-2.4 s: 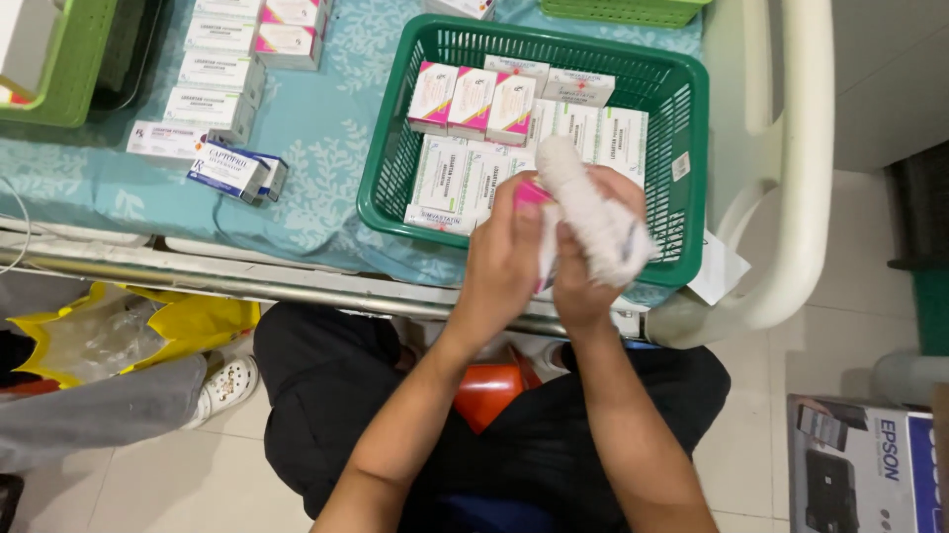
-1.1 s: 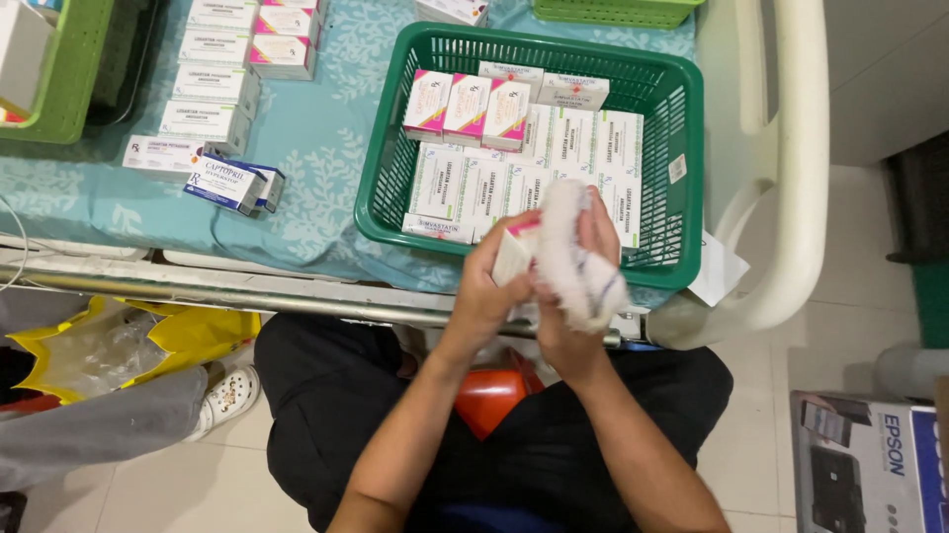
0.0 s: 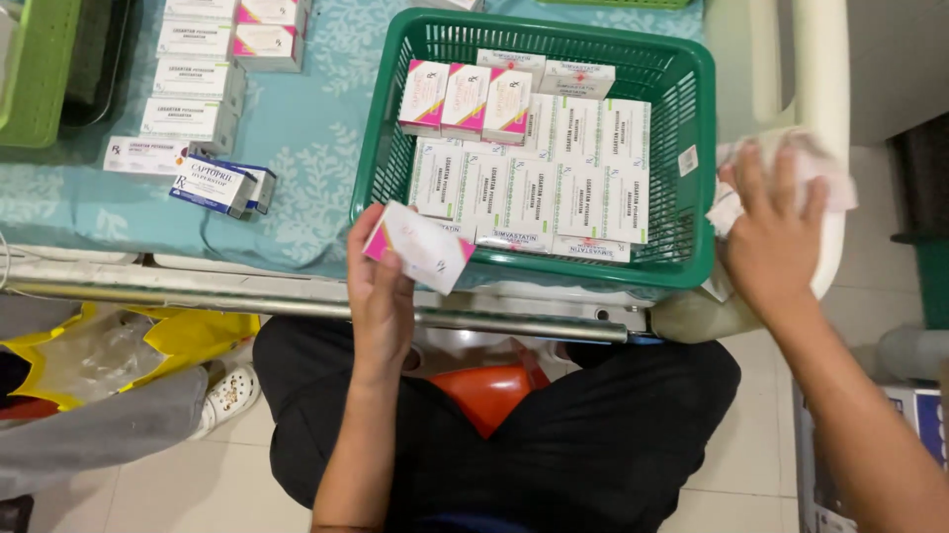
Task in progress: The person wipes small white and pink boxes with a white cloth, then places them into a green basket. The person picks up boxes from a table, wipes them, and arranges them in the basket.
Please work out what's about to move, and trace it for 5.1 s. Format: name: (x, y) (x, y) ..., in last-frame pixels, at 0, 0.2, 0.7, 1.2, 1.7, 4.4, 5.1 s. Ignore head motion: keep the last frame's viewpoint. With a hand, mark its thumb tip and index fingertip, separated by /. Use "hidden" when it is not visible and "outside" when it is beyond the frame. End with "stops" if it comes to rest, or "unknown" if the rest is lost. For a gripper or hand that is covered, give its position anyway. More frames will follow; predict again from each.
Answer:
white cloth: (778, 175) (731, 191) (729, 222) (729, 222) (729, 222) (729, 222) (724, 210)
white and pink box: (420, 247) (436, 243) (479, 254) (569, 195) (552, 109) (543, 107) (543, 107)
white and pink box: (268, 44) (268, 44) (268, 44) (268, 44) (268, 44) (294, 72) (259, 152)
left hand: (395, 256)/(380, 208) (424, 261)/(391, 214) (496, 290)/(438, 253) (534, 295)/(527, 261) (492, 287)/(476, 233) (326, 97)/(292, 63) (239, 154)/(215, 116)
right hand: (741, 217)/(730, 168) (685, 252)/(689, 195) (620, 332)/(632, 276) (541, 243)/(585, 165) (555, 159)/(549, 96) (668, 396)/(666, 388) (671, 264)/(677, 223)

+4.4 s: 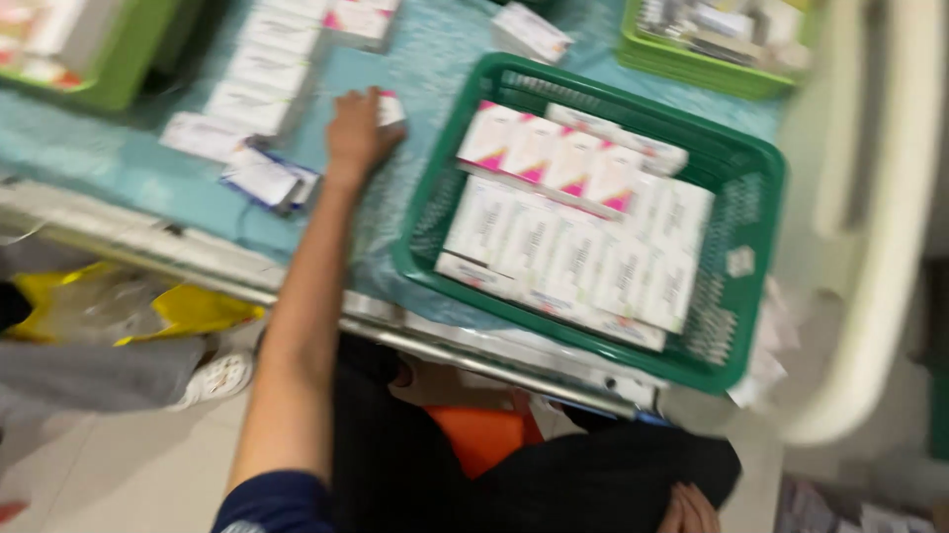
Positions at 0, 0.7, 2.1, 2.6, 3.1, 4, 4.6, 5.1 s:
white cloth: (773, 329) (777, 333) (547, 337) (624, 283) (597, 335) (651, 291) (596, 364) (542, 364)
white and pink box: (383, 110) (359, 215) hidden (565, 342) (563, 337) (581, 325) (566, 352) (564, 301)
left hand: (399, 131)/(377, 95) (327, 193)/(312, 151) (515, 276)/(561, 267) (571, 298)/(588, 263) (531, 254)/(559, 226) (543, 273)/(573, 249) (515, 290)/(561, 264) (514, 265)/(545, 243)
right hand: (676, 500)/(676, 492) (709, 371)/(723, 331) (531, 356)/(535, 292) (596, 300)/(622, 251) (561, 346)/(598, 290) (621, 289)/(623, 252) (552, 358)/(603, 300) (497, 373)/(539, 307)

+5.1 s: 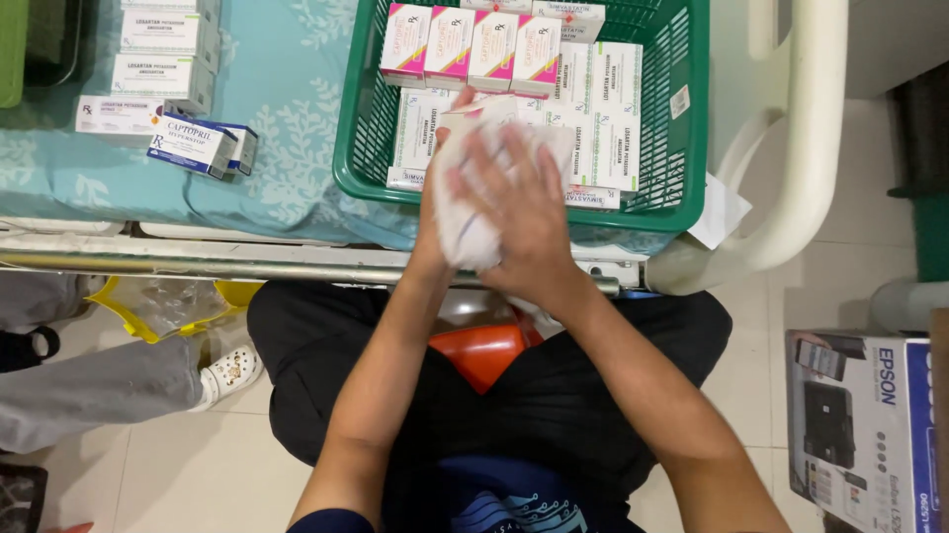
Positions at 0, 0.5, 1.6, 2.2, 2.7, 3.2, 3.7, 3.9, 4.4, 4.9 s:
white cloth: (482, 192) (517, 172) (507, 238) (758, 178) (727, 195) (708, 139) stops
white and pink box: (482, 113) (476, 139) (446, 152) (440, 154) (470, 169) (534, 209) (590, 275) (577, 280) (563, 228) (588, 65)
left hand: (442, 123)/(472, 102) (464, 134)/(478, 111) (395, 149)/(418, 110) (412, 148)/(411, 103) (507, 197)/(448, 122) (562, 231)/(523, 170) (586, 334)/(560, 214) (578, 330)/(565, 216) (550, 296)/(540, 177) (434, 113)/(430, 70)
right hand: (450, 229)/(472, 151) (508, 202)/(527, 144) (478, 243)/(498, 197) (729, 186)/(786, 157) (655, 187)/(688, 136) (636, 285)/(663, 251) (606, 276)/(616, 225) (586, 282)/(591, 224) (576, 285)/(582, 189) (604, 111)/(603, 42)

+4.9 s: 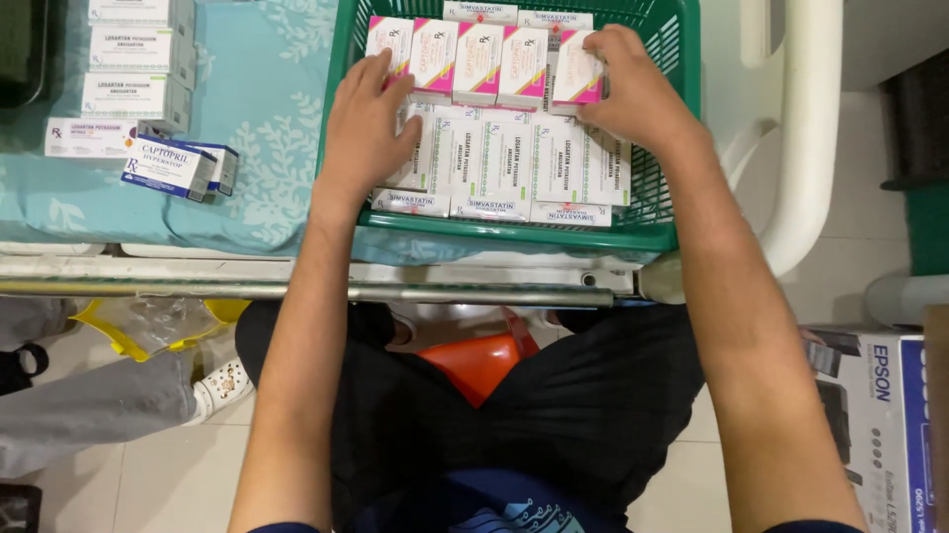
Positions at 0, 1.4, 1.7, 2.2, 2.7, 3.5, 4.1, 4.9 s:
white cloth: (724, 170) (724, 170) (724, 170) (724, 170) (724, 170) (724, 170) (724, 170) (711, 116)
white and pink box: (575, 70) (565, 62) (564, 63) (564, 63) (563, 65) (565, 62) (546, 55) (546, 55)
left hand: (415, 122)/(409, 78) (431, 151)/(430, 86) (432, 152)/(431, 87) (433, 152)/(431, 87) (433, 150)/(431, 87) (437, 161)/(433, 89) (302, 62)/(303, 45) outside
right hand: (592, 117)/(590, 45) (540, 108)/(550, 49) (539, 109)/(549, 50) (536, 107)/(552, 51) (536, 108)/(551, 52) (536, 105)/(552, 48) (737, 89)/(755, 50) (670, 185)/(677, 175)

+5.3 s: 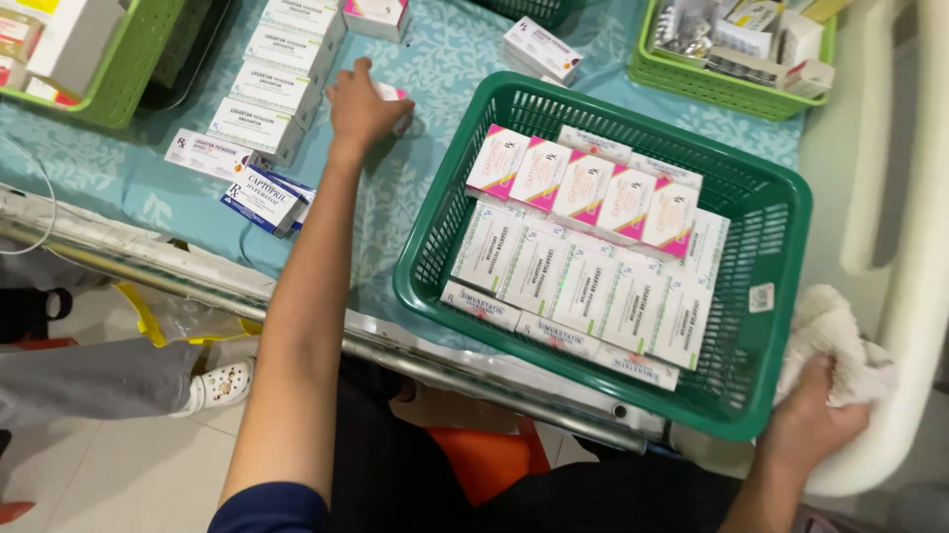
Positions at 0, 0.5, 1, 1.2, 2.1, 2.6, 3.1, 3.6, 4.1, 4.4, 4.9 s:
white cloth: (833, 348) (797, 393) (644, 376) (608, 373) (712, 372) (607, 346) (584, 319) (713, 318) (574, 366) (625, 363) (586, 327)
white and pink box: (389, 104) (412, 286) (580, 357) (586, 357) (617, 361) (614, 299) (611, 244) (628, 317) (591, 250) (604, 274) (595, 290)
left hand: (405, 102)/(365, 60) (366, 349)/(413, 210) (553, 317)/(633, 302) (516, 282)/(592, 280) (564, 384)/(624, 255) (519, 271)/(591, 249) (511, 261)/(598, 238) (584, 301)/(613, 282) (560, 274)/(580, 250) (597, 295)/(612, 257) (547, 255)/(596, 252)
right hand: (828, 368)/(849, 347) (879, 444)/(846, 360) (590, 410)/(635, 334) (525, 391)/(580, 320) (703, 333)/(695, 304) (506, 363)/(541, 308) (504, 338)/(519, 301) (675, 298)/(683, 269) (517, 425)/(530, 329) (577, 363)/(656, 315) (549, 332)/(558, 289)

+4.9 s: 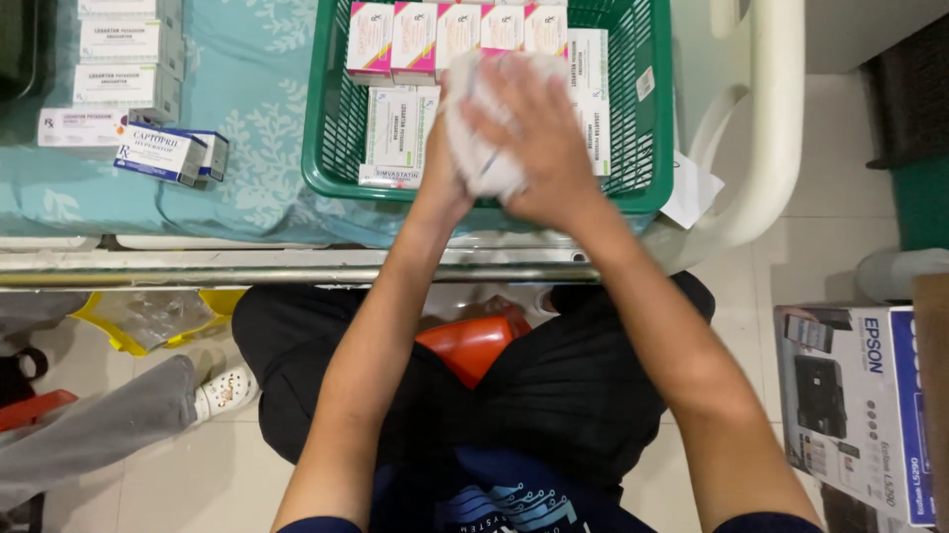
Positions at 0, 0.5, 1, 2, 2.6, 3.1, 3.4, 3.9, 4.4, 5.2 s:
white cloth: (497, 126) (538, 69) (512, 146) (551, 94) (836, 92) (709, 136) (706, 157) stops
white and pink box: (501, 100) (504, 124) (486, 86) (499, 84) (481, 112) (496, 112) (538, 132) (660, 55) (599, 45) (600, 44)
left hand: (447, 82)/(498, 76) (473, 84)/(507, 73) (443, 57)/(501, 68) (468, 72)/(497, 48) (434, 83)/(460, 54) (482, 125)/(464, 66) (557, 162)/(522, 115) (521, 134)/(510, 107) (382, 99)/(359, 61) (387, 107)/(367, 71)
right hand: (477, 161)/(461, 99) (503, 93)/(525, 32) (479, 183)/(506, 114) (523, 130)/(560, 55) (873, 112)/(912, 71) (713, 134)/(716, 114) (619, 192)/(645, 126) (632, 120)/(706, 4) (617, 79)/(602, 9) (608, 93)/(596, 13)

